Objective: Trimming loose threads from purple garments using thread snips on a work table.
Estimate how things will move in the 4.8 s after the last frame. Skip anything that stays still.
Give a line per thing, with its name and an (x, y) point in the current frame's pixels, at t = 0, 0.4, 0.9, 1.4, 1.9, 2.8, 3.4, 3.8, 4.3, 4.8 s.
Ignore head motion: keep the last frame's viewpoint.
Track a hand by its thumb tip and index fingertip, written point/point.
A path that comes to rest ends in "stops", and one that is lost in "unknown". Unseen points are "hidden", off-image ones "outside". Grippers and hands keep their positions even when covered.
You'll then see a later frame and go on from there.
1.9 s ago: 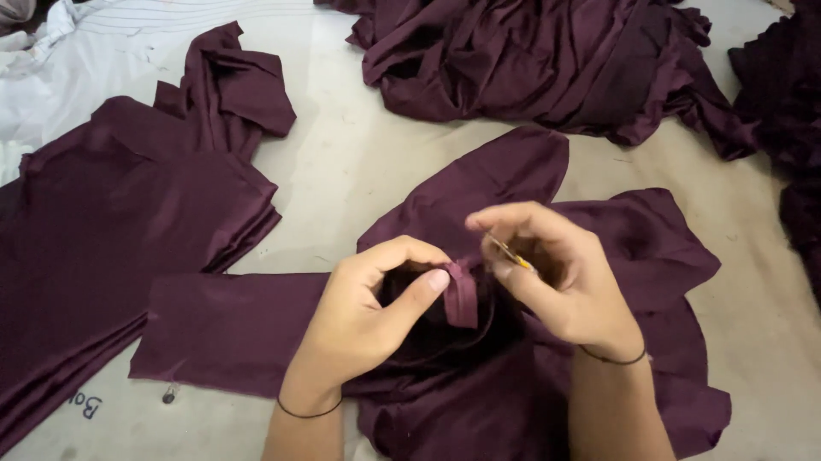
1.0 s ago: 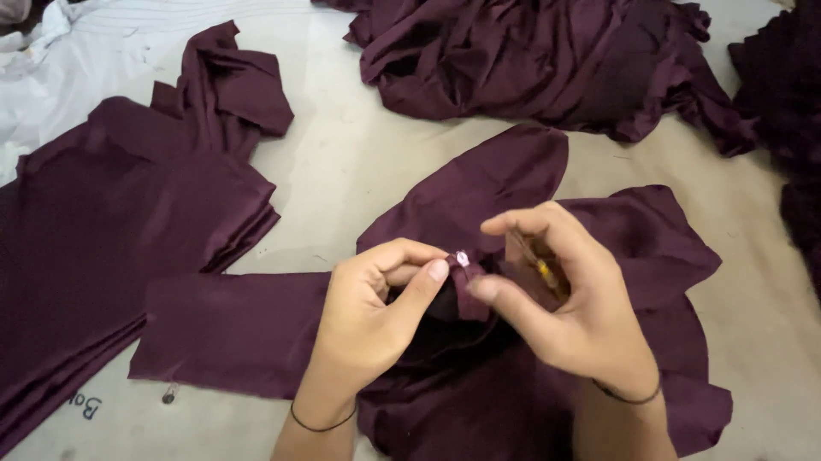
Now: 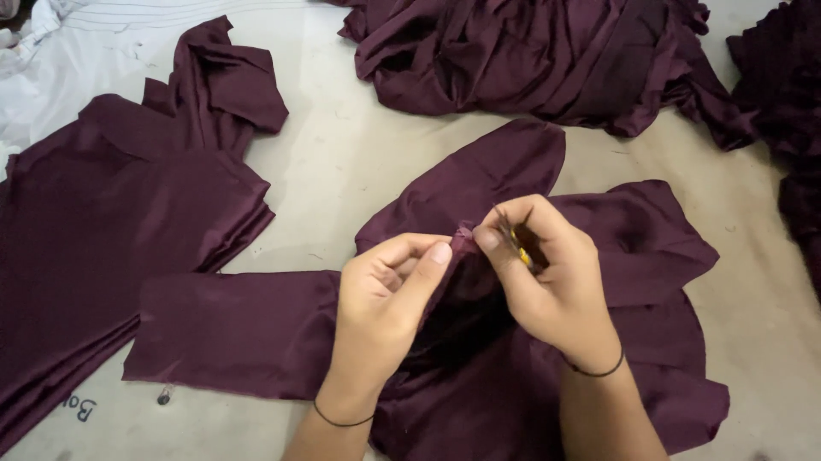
yellow-handled thread snips: (516, 243) (512, 248) (511, 253) (503, 248) (489, 237) (531, 259) (530, 251) (505, 246) (533, 287) (536, 248)
left hand: (447, 248)/(461, 255) (426, 241)/(440, 234) (439, 249)/(456, 242) (438, 247)/(457, 238) (440, 247)/(455, 239) (467, 277)/(477, 288) (446, 265)/(451, 263) (441, 270)/(443, 290) (446, 274)/(464, 274) (446, 275)/(459, 263)
right hand: (484, 231)/(489, 239) (477, 254)/(481, 219) (479, 260)/(488, 230) (478, 247)/(489, 228) (483, 236)/(489, 225) (480, 283)/(493, 278) (480, 263)/(477, 264) (463, 249)/(457, 244) (466, 280)/(475, 269) (499, 236)/(503, 237)

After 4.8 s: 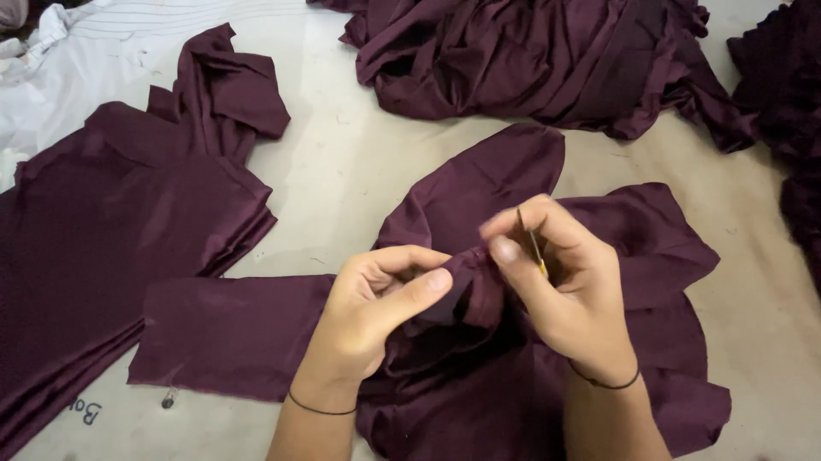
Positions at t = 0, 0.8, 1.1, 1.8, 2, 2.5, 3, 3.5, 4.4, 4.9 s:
yellow-handled thread snips: (535, 251) (513, 269) (520, 256) (525, 267) (527, 266) (524, 208) (512, 253) (526, 244) (509, 250) (503, 212)
left hand: (447, 279)/(459, 266) (439, 271)/(450, 256) (429, 256)/(438, 256) (405, 235)/(419, 252) (413, 238)/(428, 249) (397, 232)/(412, 239) (396, 233)/(410, 238) (406, 240)/(421, 241) (322, 227)/(342, 209) (472, 254)/(424, 267)
right hand: (499, 239)/(503, 240) (472, 283)/(482, 257) (459, 300)/(490, 224) (477, 264)/(473, 251) (476, 255)/(484, 259) (515, 227)/(501, 176) (474, 260)/(487, 224) (486, 247)/(494, 215) (478, 258)/(468, 224) (474, 246)/(468, 191)

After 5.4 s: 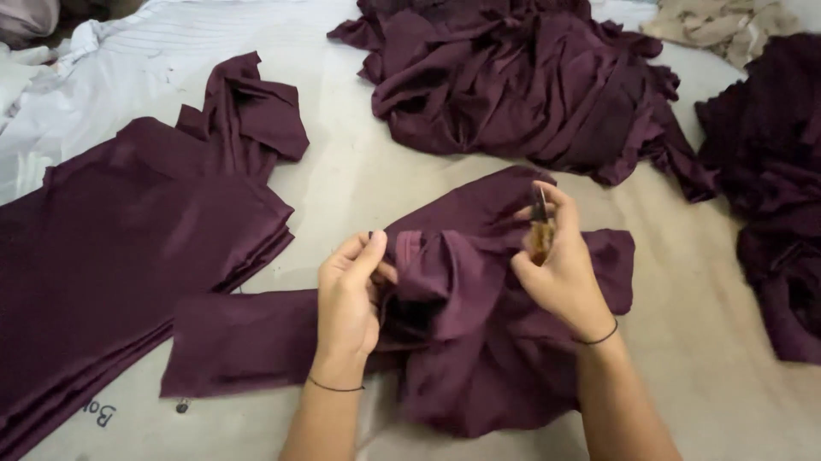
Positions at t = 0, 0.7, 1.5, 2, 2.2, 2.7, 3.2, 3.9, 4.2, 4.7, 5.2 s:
yellow-handled thread snips: (540, 228) (484, 245) (502, 253) (483, 262) (475, 255) (486, 270) (515, 261) (509, 252) (492, 255) (582, 249) (502, 244)
purple satin long-sleeved top: (462, 301) (432, 299) (452, 302) (446, 303) (444, 302) (448, 302) (450, 301) (455, 303) (452, 304) (454, 301) (445, 304)
left hand: (381, 235)/(390, 247) (322, 227)/(338, 235) (445, 268)/(445, 246) (444, 257)/(438, 245) (435, 254)/(431, 239) (439, 261)/(436, 237) (437, 261)/(429, 234) (438, 270)/(430, 237) (440, 269)/(431, 235) (437, 268)/(431, 241) (369, 284)/(343, 255)
right hand: (522, 261)/(534, 186) (457, 253)/(465, 228) (465, 249)/(468, 257) (449, 265)/(449, 249) (476, 263)/(468, 216) (463, 270)/(467, 236) (486, 254)/(494, 240) (485, 240)/(478, 241) (463, 259)/(459, 246) (585, 208)/(552, 212) (486, 255)/(479, 233)

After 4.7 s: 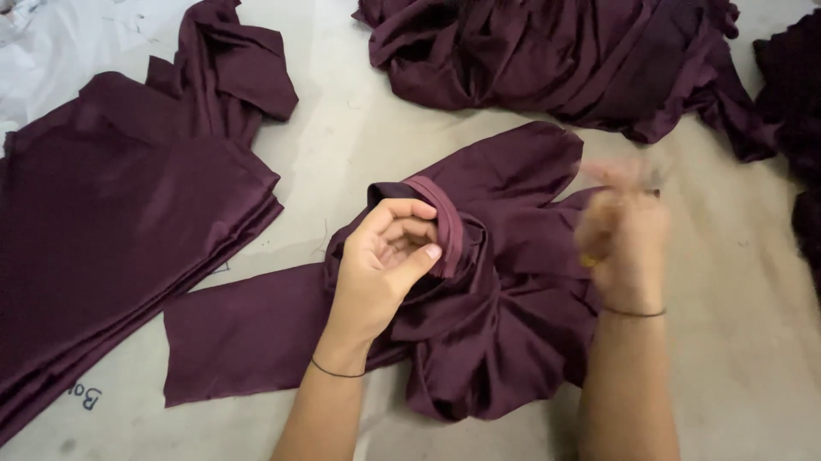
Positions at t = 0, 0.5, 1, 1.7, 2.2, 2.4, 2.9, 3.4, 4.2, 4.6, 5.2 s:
yellow-handled thread snips: (616, 224) (518, 216) (523, 222) (585, 436) outside outside outside (739, 355) (468, 382) (614, 331) (588, 454)
purple satin long-sleeved top: (459, 288) (451, 285) (454, 278) (475, 345) outside outside (467, 310) (440, 402) (363, 325) (418, 419) (352, 351)
left hand: (439, 250)/(432, 217) (363, 264)/(335, 230) (372, 258)/(367, 240) outside/(384, 444) outside (365, 344)/(350, 342) (352, 22)/(303, 71) (326, 314)/(254, 361) (359, 419)/(364, 400) (252, 406)/(257, 395) outside/(471, 459)
right hand: (624, 174)/(580, 178) (499, 229)/(491, 204) (511, 235)/(509, 216) (561, 430)/(561, 406) outside (747, 409)/(755, 356) outside (660, 352)/(656, 316) (440, 376)/(443, 362) (567, 289)/(579, 309) (565, 445)/(544, 443)

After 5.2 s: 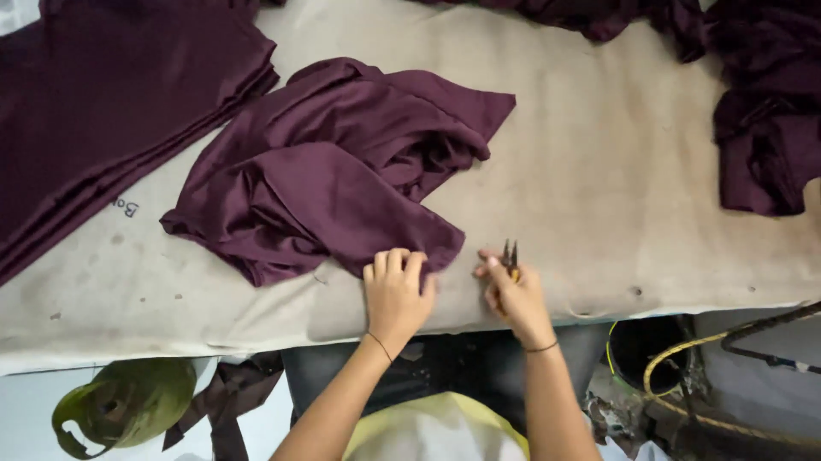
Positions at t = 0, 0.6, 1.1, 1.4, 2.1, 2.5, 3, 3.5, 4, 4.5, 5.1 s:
yellow-handled thread snips: (511, 265) (486, 270) (469, 287) (473, 291) (524, 155) (527, 235) (533, 294) (513, 298) (505, 286) (496, 274) (507, 298)
purple satin long-sleeved top: (333, 173) (340, 175) (332, 176) (330, 180) (318, 171) (312, 177) (323, 182) (332, 184) (322, 187) (311, 190) (326, 184)
left hand: (438, 282)/(421, 258) (379, 276)/(373, 256) (360, 256)/(381, 270) (353, 263)/(376, 284) (260, 245)/(192, 234) (476, 238)/(485, 211) (463, 267)/(458, 270) (467, 277)/(466, 281) (432, 271)/(452, 266) (428, 266)/(435, 267) (447, 277)/(457, 284)
right hand: (494, 258)/(480, 262) (460, 269)/(461, 259) (456, 289)/(451, 286) (461, 294)/(468, 306) (493, 155)/(495, 158) (489, 232)/(493, 238) (516, 286)/(517, 245) (485, 292)/(496, 274) (453, 290)/(469, 247) (473, 268)/(468, 288) (486, 295)/(495, 267)

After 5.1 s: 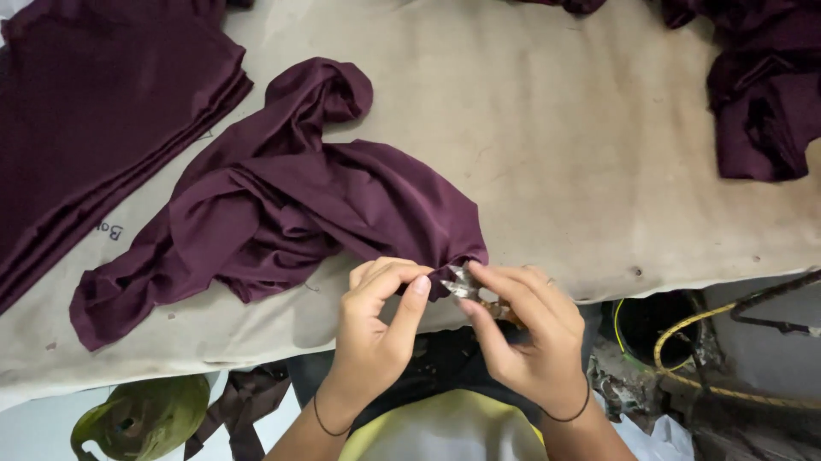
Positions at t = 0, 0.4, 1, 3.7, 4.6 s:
yellow-handled thread snips: (488, 298) (479, 300) (483, 287) (746, 113) (635, 269)
purple satin long-sleeved top: (289, 195) (289, 197) (280, 201) (371, 78) (412, 177)
left hand: (423, 281)/(436, 286) (431, 289)/(446, 291) (457, 330)/(442, 288) (4, 100)/(4, 98) (275, 274)/(252, 246)
right hand: (467, 296)/(473, 267) (460, 296)/(465, 285) (471, 298)/(439, 268) (680, 161)/(703, 109) (592, 277)/(635, 220)

